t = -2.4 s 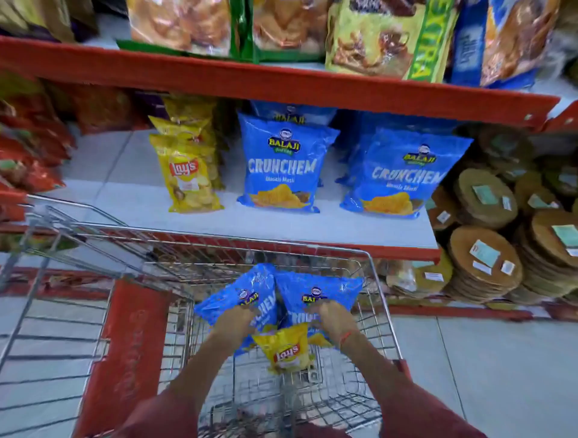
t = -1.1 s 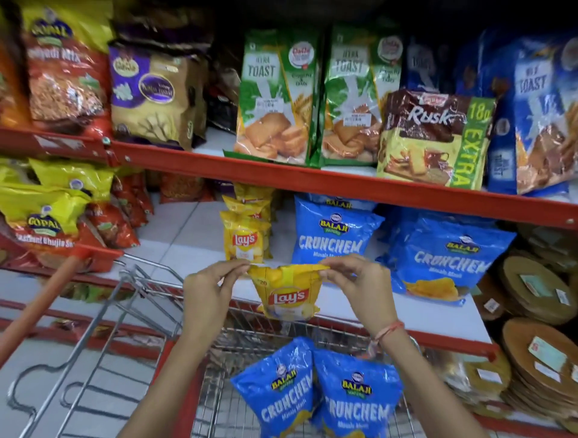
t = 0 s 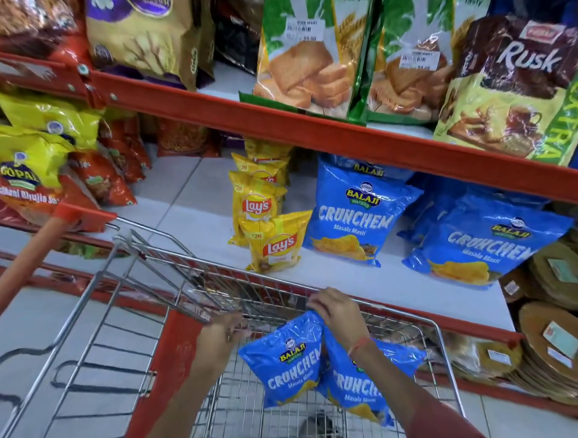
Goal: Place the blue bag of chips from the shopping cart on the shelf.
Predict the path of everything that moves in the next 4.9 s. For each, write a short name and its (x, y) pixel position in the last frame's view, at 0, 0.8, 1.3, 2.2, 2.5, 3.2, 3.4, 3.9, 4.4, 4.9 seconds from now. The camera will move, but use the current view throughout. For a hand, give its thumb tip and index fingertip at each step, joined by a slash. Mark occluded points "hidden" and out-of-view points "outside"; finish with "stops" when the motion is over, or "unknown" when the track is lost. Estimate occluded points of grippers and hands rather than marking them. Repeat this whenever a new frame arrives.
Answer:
blue Balaji Crunchem chips bag: (287, 359) (278, 360) (272, 359) (281, 361) (292, 338) (406, 268) (424, 247) (399, 256) stops
blue Balaji Crunchem chips bag: (363, 379) (363, 379) (363, 379) (363, 379) (363, 379) (363, 379) (363, 379) (363, 379) (366, 385) (350, 405)
left hand: (246, 332)/(242, 317) (223, 373)/(231, 375) (214, 381)/(230, 370) (221, 379)/(230, 368) (219, 323)/(225, 312) (346, 207)/(346, 202) (364, 188)/(363, 183) (348, 234)/(345, 223) (323, 343)/(340, 326) (313, 368)/(314, 363)
right hand: (309, 303)/(310, 303) (311, 327)/(315, 314) (293, 318)/(302, 315) (331, 323)/(324, 323) (371, 307)/(368, 304) (491, 221)/(488, 218) (512, 205)/(509, 204) (471, 251)/(481, 242) (434, 369)/(420, 362) (408, 393)/(407, 385)

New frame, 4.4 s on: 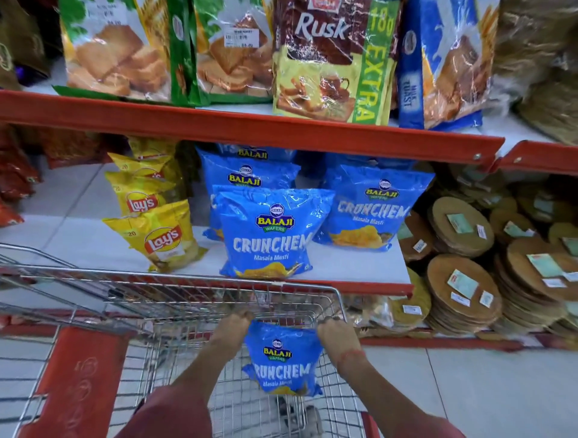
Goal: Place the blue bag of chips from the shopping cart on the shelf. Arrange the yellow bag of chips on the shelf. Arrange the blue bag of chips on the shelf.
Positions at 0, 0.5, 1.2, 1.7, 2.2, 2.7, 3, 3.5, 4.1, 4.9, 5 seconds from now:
yellow Lay's chips bag: (160, 238) (160, 238) (160, 238) (160, 238) (160, 238) (160, 238) (148, 240) (124, 240) stops
blue Balaji Crunchem chips bag: (270, 233) (270, 233) (270, 233) (270, 233) (270, 233) (270, 233) (270, 233) (270, 233) (259, 237) (232, 235) (234, 237)
blue Balaji Crunchem chips bag: (282, 359) (267, 382) (325, 280) (399, 236) (386, 248) (391, 247) stops
left hand: (235, 329)/(254, 309) (224, 355)/(227, 350) (274, 235)/(275, 237) (374, 193)/(371, 191) (332, 209)/(333, 208) (136, 217)/(135, 196) (101, 215)/(104, 216) (84, 204)/(86, 197) (208, 196)/(204, 180) (192, 181)/(188, 173) (214, 176)/(207, 163)
right hand: (334, 331)/(325, 328) (310, 358)/(312, 351) (420, 241)/(425, 240) (483, 192)/(488, 192) (419, 197)/(426, 186) (187, 198)/(185, 184) (167, 212)/(167, 205) (140, 218)/(144, 202) (293, 199)/(302, 179) (285, 201)/(284, 191) (297, 199)/(296, 189)

